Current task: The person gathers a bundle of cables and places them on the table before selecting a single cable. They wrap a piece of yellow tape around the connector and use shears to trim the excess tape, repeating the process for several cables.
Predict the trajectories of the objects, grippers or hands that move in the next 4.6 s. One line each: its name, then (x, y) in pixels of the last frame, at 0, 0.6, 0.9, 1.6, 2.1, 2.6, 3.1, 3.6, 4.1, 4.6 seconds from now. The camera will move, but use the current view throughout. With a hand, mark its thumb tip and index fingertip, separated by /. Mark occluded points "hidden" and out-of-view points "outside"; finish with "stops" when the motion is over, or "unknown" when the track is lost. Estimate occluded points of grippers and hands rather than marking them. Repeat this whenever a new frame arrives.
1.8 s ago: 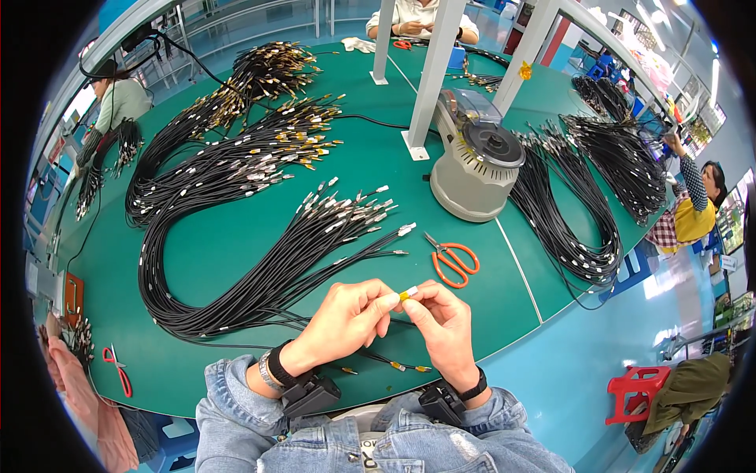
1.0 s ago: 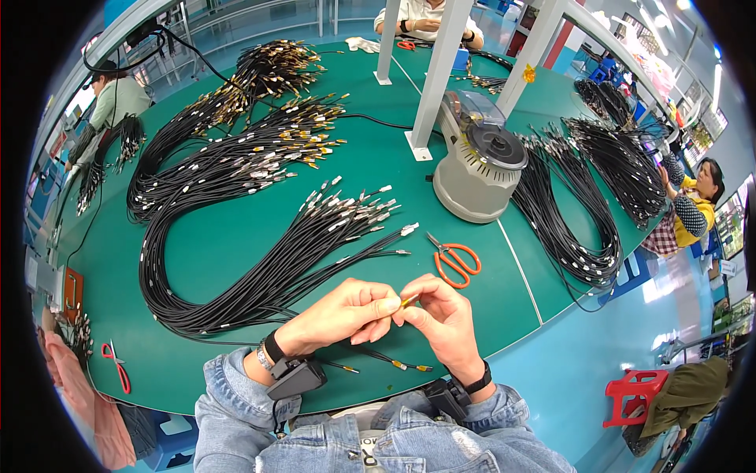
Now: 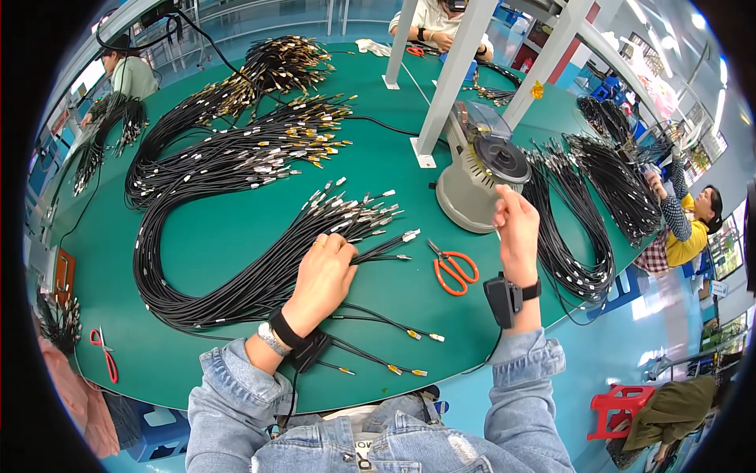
black cable with connector: (372, 252) (371, 251) (363, 254) (339, 300) stops
piece of yellow tape: hidden (500, 175) (457, 227) (364, 317) (352, 307) stops
left hand: (356, 270)/(357, 256) (348, 269)/(347, 260) (339, 271)/(335, 264) (333, 306)/(330, 306) (335, 307)/(327, 312) (334, 310)/(331, 308) (335, 311)/(342, 301) (337, 309)/(341, 294) (344, 307)/(345, 300) (339, 306)/(335, 301)
right hand: (505, 189)/(496, 191) (505, 175)/(501, 178) (463, 232)/(462, 241) (363, 321)/(364, 325) (352, 312)/(352, 314) stops

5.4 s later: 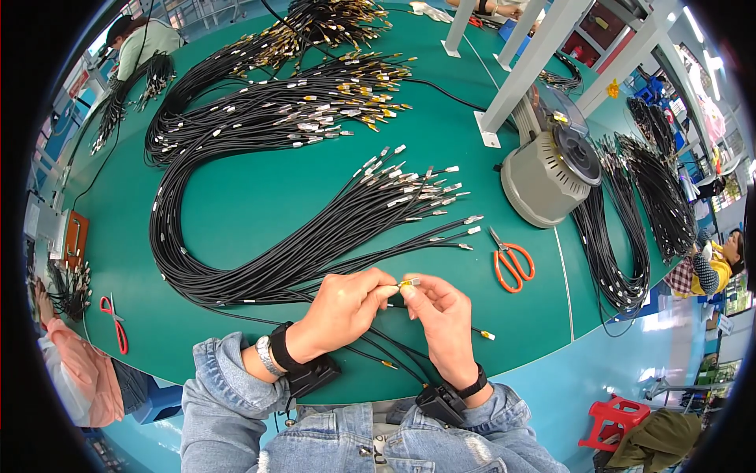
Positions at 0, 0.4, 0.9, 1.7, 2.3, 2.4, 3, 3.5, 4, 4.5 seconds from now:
black cable with connector: (397, 285) (395, 283) (394, 280) (395, 289) (398, 306) (398, 311) (393, 314) (393, 314) (393, 314) hidden
black cable with connector: hidden hidden hidden hidden hidden hidden (422, 240) (411, 241) (422, 245) (441, 292)
piece of yellow tape: (405, 283) (403, 280) (402, 277) (402, 286) (410, 306) (409, 313) (413, 315) (413, 315) (413, 315) hidden
piece of yellow tape: hidden hidden hidden hidden hidden hidden (555, 156) (541, 194) (488, 282) (446, 303)
left hand: (390, 290)/(388, 290) (390, 284)/(388, 288) (389, 284)/(385, 289) (392, 288)/(391, 303) (401, 307)/(395, 301) (400, 308)/(396, 302) (391, 288)/(387, 283) (377, 263)/(376, 253) (415, 259)/(412, 251) (427, 295)/(432, 291)
right hand: (406, 289)/(406, 279) (399, 298)/(402, 286) (406, 294)/(405, 291) (404, 292)/(403, 290) (464, 265)/(456, 256) (486, 255)/(479, 246) (561, 157)/(554, 156) (550, 196)/(540, 202) (496, 285)/(490, 287) (448, 305)/(444, 310)

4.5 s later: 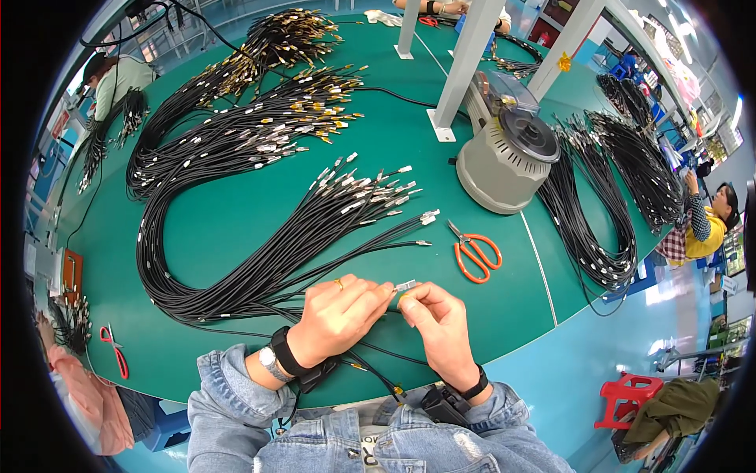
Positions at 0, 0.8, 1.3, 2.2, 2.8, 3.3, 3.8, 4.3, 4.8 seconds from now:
piece of yellow tape: (402, 300) (400, 300) (405, 301) (400, 296) (399, 296) (399, 295) (402, 294) (398, 299) (388, 291)
left hand: (384, 294)/(385, 290) (380, 302)/(388, 298) (380, 304)/(392, 300) (373, 298)/(392, 289) (382, 299)/(386, 288) (388, 301)/(383, 301) (387, 300)/(384, 303) (385, 297)/(386, 318) (376, 287)/(380, 318)
right hand: (403, 302)/(401, 307) (403, 303)/(402, 309) (404, 305)/(402, 310) (402, 309)/(395, 307) (398, 306)/(396, 304) (399, 304)/(398, 301) (399, 303)/(398, 300) (396, 304)/(396, 298) (391, 296)/(389, 292)

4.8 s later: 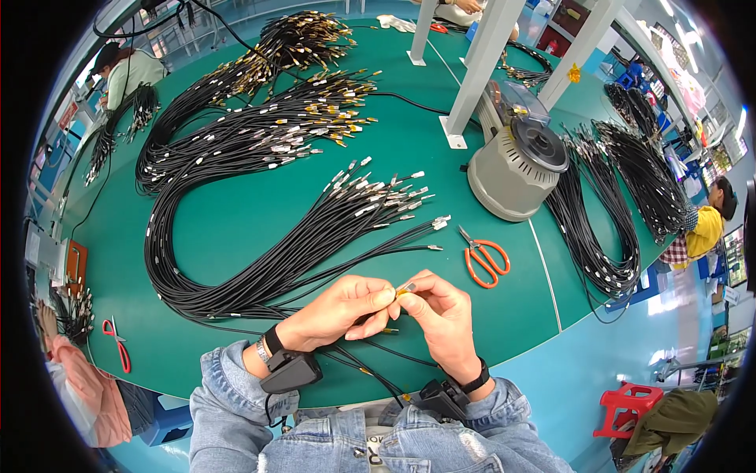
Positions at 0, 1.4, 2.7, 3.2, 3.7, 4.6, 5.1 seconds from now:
black cable with connector: (393, 296) (399, 321) (399, 321) (399, 321) hidden hidden hidden
black cable with connector: hidden (399, 239) (393, 241) (439, 251) (421, 303) (422, 311) (425, 311)
piece of yellow tape: (400, 293) (422, 323) (422, 323) (422, 323) hidden hidden hidden
piece of yellow tape: hidden hidden (540, 138) (504, 256) (436, 310) (428, 316) (430, 314)
left hand: (390, 288)/(393, 318) (392, 289)/(387, 283) (362, 260)/(363, 252) (426, 270)/(426, 253) (408, 309)/(417, 300) (406, 318)/(422, 298) (395, 320)/(422, 306)
right hand: (404, 297)/(402, 293) (515, 135)/(502, 133) (538, 144)/(555, 135) (505, 271)/(497, 257) (435, 322)/(427, 324) (429, 321)/(418, 331) (428, 321)/(419, 332)

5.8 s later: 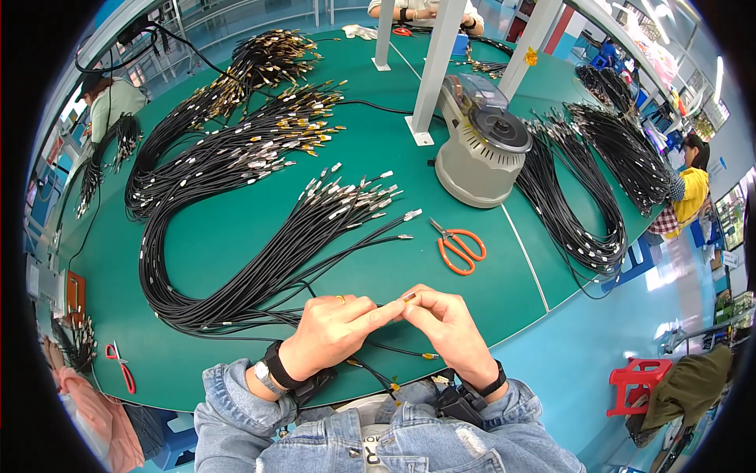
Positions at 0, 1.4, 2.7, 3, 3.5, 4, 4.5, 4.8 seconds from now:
piece of yellow tape: (409, 300) (405, 305) (394, 307) stops
left hand: (369, 315)/(403, 301) (381, 316)/(396, 300) (385, 307)/(384, 308) (385, 311)/(393, 302) (384, 308)/(390, 299) (385, 311)/(391, 302) (388, 314)/(394, 307) (384, 308)/(387, 305)
right hand: (405, 309)/(396, 316) (406, 309)/(399, 324) (395, 321)/(393, 318) stops

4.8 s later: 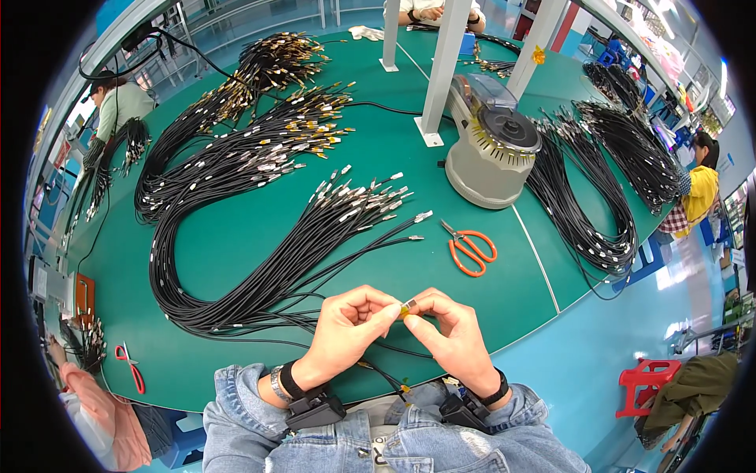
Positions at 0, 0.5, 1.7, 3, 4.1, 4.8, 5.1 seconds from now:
black cable with connector: (400, 310) (398, 309) (396, 307) (399, 311) (412, 343) stops
black cable with connector: hidden hidden hidden (389, 234) (389, 234) (378, 241) (419, 271)
piece of yellow tape: (405, 311) (405, 306) (404, 302) (407, 305) (443, 345) stops
piece of yellow tape: hidden hidden hidden hidden (541, 147) (476, 220) (444, 289)
left hand: (395, 311)/(398, 308) (397, 311)/(398, 297) (390, 309)/(393, 316) (394, 308)/(395, 332) (380, 341)/(380, 315) (362, 257)/(358, 250) (418, 281)/(413, 267)
right hand: (409, 319)/(406, 317) (407, 320)/(405, 314) (407, 311)/(407, 309) (411, 303)/(404, 299) (543, 139)/(542, 146) (485, 226)/(475, 222) (449, 294)/(443, 292)

